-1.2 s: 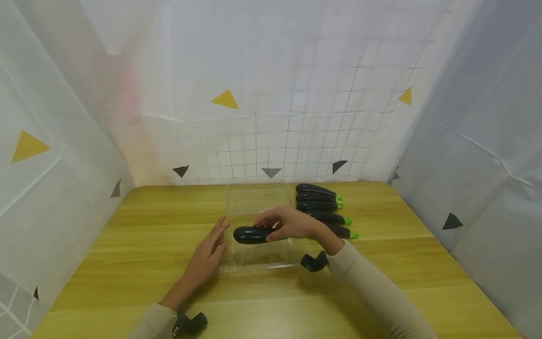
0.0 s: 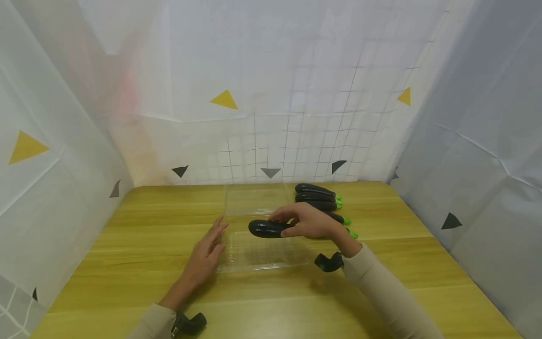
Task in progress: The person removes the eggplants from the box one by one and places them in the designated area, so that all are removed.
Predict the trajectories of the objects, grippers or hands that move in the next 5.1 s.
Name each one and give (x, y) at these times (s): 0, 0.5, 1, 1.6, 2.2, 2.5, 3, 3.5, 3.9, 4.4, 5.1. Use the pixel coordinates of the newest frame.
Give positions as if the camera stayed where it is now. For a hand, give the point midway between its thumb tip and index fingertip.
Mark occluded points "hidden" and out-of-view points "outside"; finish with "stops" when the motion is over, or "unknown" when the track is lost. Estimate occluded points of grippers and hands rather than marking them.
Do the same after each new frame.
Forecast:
dark purple eggplant: (269, 229) (277, 227) (285, 227) (291, 227) (298, 227) (302, 228) (309, 229) (316, 231) (321, 230) (323, 233) (324, 240)
right hand: (280, 228) (287, 227) (296, 227) (302, 227) (309, 227) (313, 228) (321, 229) (328, 230) (332, 231) (334, 233) (336, 240)

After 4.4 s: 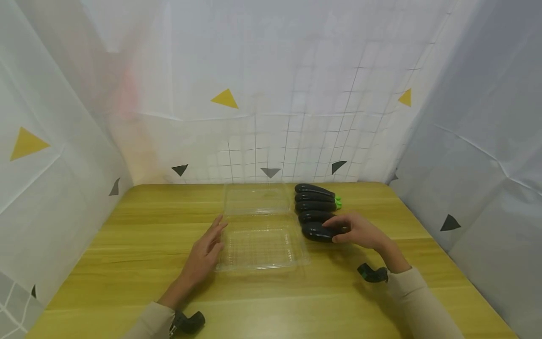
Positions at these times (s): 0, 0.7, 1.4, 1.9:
right hand: (333, 233) (335, 240) stops

